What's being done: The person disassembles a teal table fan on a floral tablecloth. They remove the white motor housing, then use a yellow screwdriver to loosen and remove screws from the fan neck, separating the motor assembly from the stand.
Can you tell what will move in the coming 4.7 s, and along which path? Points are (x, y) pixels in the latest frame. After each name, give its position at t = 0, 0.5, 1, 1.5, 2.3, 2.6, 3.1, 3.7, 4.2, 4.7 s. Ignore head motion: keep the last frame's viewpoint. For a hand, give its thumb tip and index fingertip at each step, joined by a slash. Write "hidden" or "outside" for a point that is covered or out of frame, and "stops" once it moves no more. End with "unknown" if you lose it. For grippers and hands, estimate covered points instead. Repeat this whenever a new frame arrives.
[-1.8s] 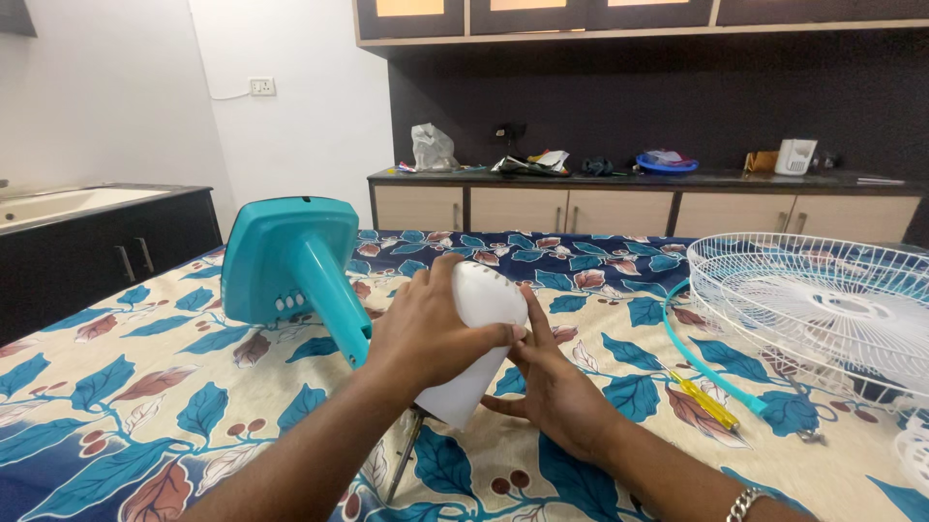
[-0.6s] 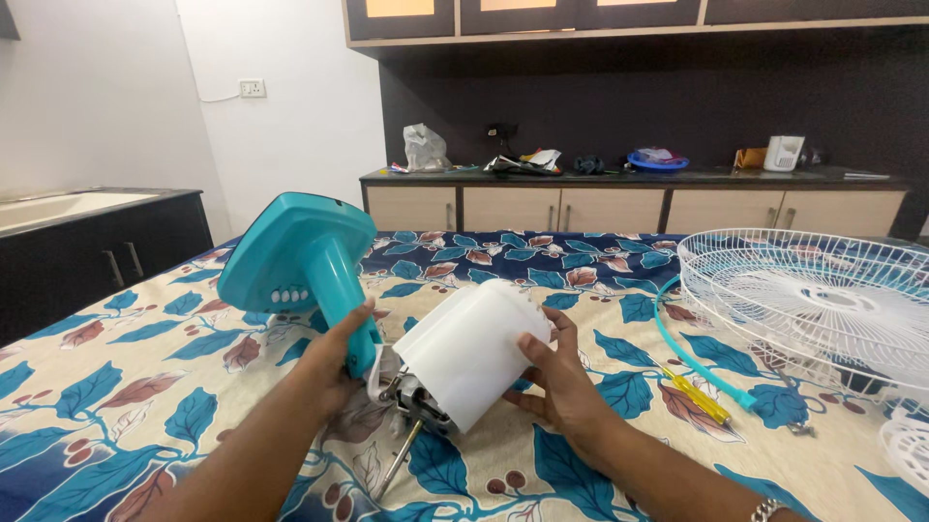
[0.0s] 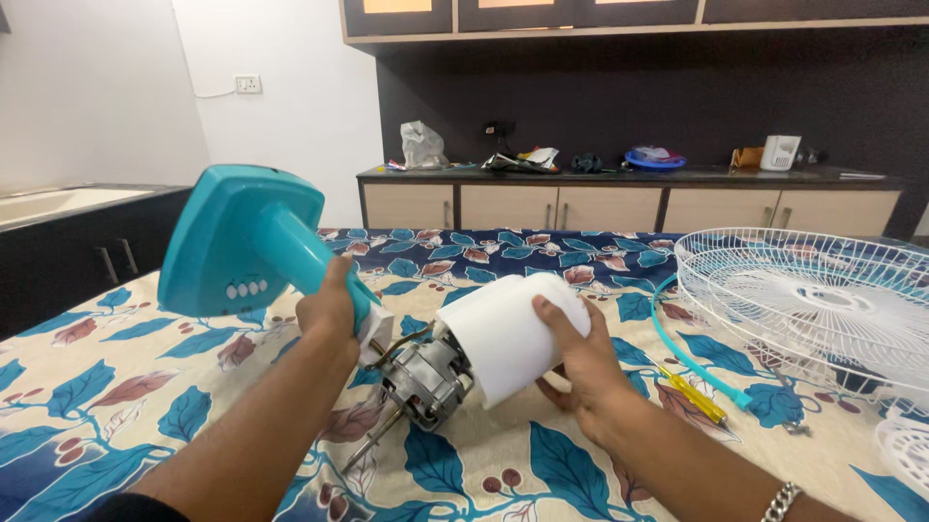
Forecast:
teal table fan with motor: (302, 261) (307, 264) (346, 163) (408, 160) (375, 166) (371, 160) (362, 165) (338, 170) (339, 234) (369, 270)
white motor housing: (511, 334) (631, 268) (646, 280) (650, 288) (840, 265) (839, 289) (852, 290) stops
left hand: (345, 256)/(346, 280) (351, 261)/(352, 286) (402, 182)/(403, 191) (461, 203)/(422, 191) (435, 205)/(397, 182) (429, 186)/(390, 172) (418, 180)/(380, 176) (405, 167)/(347, 193) (395, 220)/(341, 255) (420, 270)/(349, 301)
right hand: (540, 298)/(571, 298) (668, 227)/(674, 251) (701, 240)/(689, 281) (694, 249)/(693, 285) (890, 233)/(895, 257) (872, 244)/(903, 279) (531, 388)/(560, 298) (463, 405)/(514, 298) (494, 415)/(520, 308) (501, 413)/(527, 335)

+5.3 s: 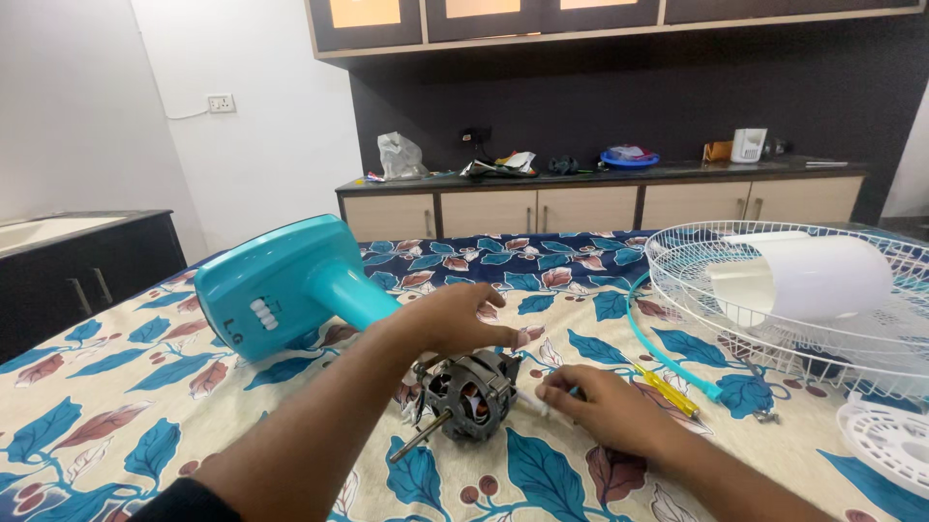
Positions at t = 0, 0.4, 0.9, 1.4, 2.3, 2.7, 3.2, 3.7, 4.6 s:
teal table fan with motor: (351, 296) (359, 301) (339, 301) (332, 302) (330, 299) (319, 296) (332, 297) stops
white oscillation knob pin: (534, 400) (530, 398) (525, 374) (523, 364) (528, 366) (526, 369) (518, 361) (519, 366) (524, 373)
left hand: (520, 341)/(495, 303) (514, 377)/(515, 360) (516, 353)/(508, 343) (514, 343)/(497, 336) (511, 339)/(493, 338) (484, 306)/(456, 328) (459, 335)/(457, 330) (453, 339)/(452, 328) (451, 340)/(453, 330)
right hand: (540, 396)/(548, 395) (528, 414)/(540, 400) (526, 380)/(538, 381) (532, 361)/(534, 384) (525, 376)/(536, 386) (519, 377)/(534, 381) (530, 362)/(528, 383) (530, 365)/(527, 394) (516, 381)/(524, 362)

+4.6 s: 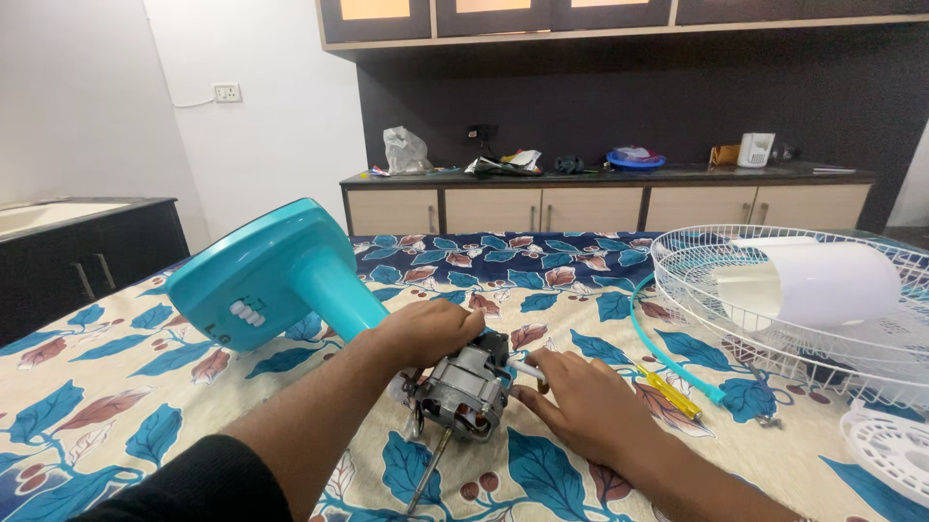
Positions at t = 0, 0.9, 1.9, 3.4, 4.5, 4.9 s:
right hand: (523, 380)/(530, 361) (527, 367)/(544, 378) (536, 354)/(529, 383) (539, 373)/(550, 358) (534, 379)/(542, 355) (542, 371)/(548, 371)

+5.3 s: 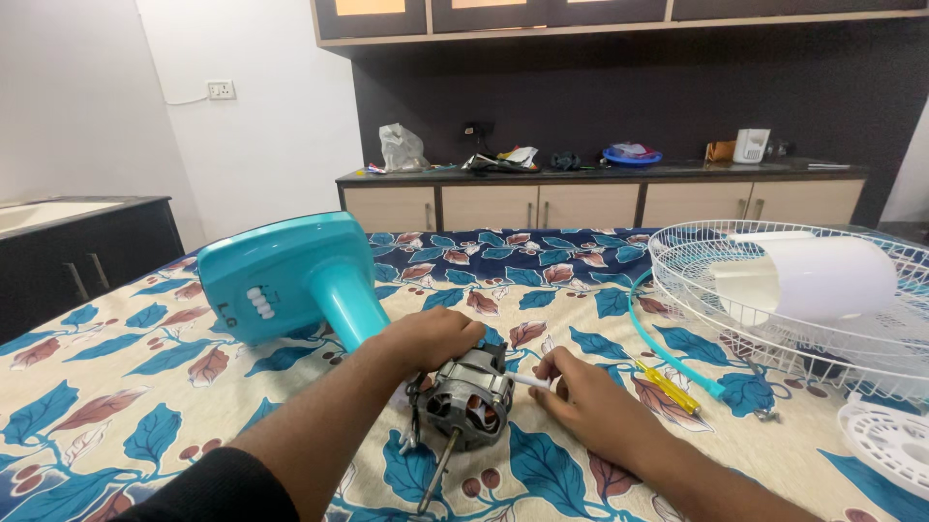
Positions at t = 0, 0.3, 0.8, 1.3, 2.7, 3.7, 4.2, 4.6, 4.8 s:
white oscillation knob pin: (530, 381) (531, 383) (533, 381) (531, 381) (523, 381) (520, 375) (526, 382) (558, 358) (599, 352)
right hand: (533, 390)/(546, 378) (536, 392)/(543, 378) (533, 392)/(537, 361) (533, 395)/(536, 366) (529, 381)/(531, 382) (525, 376)/(528, 363) (536, 375)/(538, 379) (563, 357)/(567, 353) (588, 354)/(591, 339)

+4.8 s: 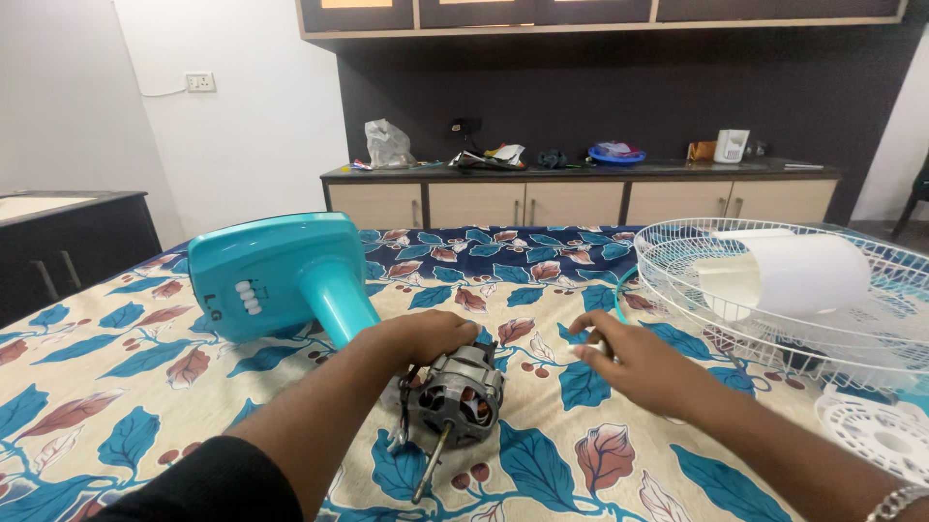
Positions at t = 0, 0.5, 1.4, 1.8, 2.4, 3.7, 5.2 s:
teal table fan with motor: (337, 302) (339, 300) (353, 306) (342, 305) (310, 315) (273, 265) (349, 244)
white oscillation knob pin: (588, 348) (767, 380) (783, 411) stops
left hand: (453, 350)/(465, 345) (494, 306)/(472, 335) (321, 292)/(293, 314) (351, 301)/(362, 319) (341, 304)/(347, 316) (321, 280)/(322, 277) (356, 211)/(394, 268)
right hand: (577, 350)/(580, 335) (767, 397)/(762, 374) (596, 400)/(607, 383) (523, 422)/(535, 370) (492, 463)/(523, 395) (506, 403)/(510, 365) (537, 384)/(559, 373)

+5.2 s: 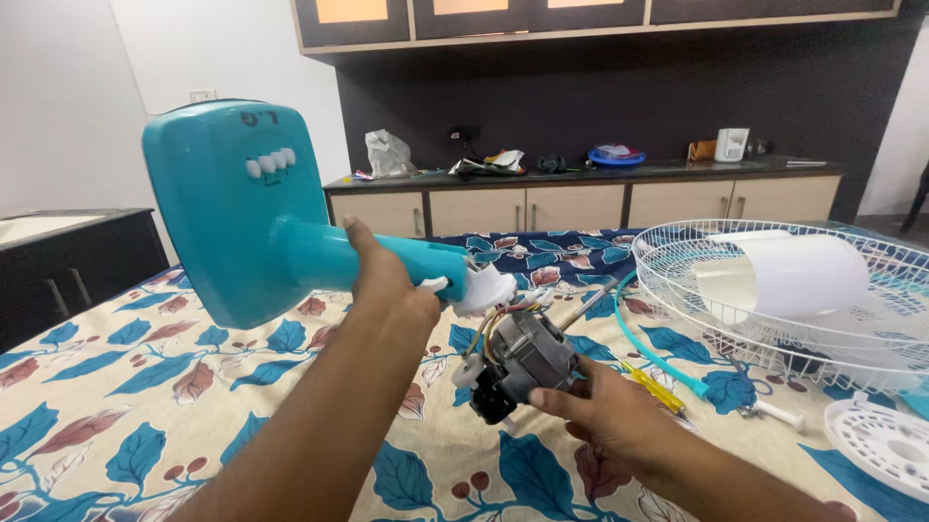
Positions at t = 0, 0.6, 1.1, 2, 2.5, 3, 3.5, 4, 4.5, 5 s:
teal table fan with motor: (341, 258) (323, 324) (362, 345) (363, 341) (369, 336) (379, 343) (369, 340) (369, 323) (363, 331) (357, 333)
yellow screwdriver: (653, 387) (653, 387) (653, 387) (653, 387) (652, 376) (643, 292) (525, 306) (534, 325) (556, 324) (540, 324)
left hand: (347, 225)/(389, 279) (361, 272)/(388, 297) (423, 314)/(426, 335) (466, 348)/(452, 356) (465, 327)/(486, 312) (479, 334)/(495, 325) (504, 367)/(470, 315) (457, 393)/(485, 301) (485, 383)/(484, 307) (485, 366)/(481, 310)
right hand: (534, 394)/(558, 381) (541, 305)/(562, 372) (576, 319)/(603, 406) (680, 354)/(696, 353) (671, 394)/(677, 381) (666, 307)/(659, 325) (550, 322)/(548, 323) (549, 339)/(551, 328) (551, 324)/(552, 312) (543, 323)/(544, 310)

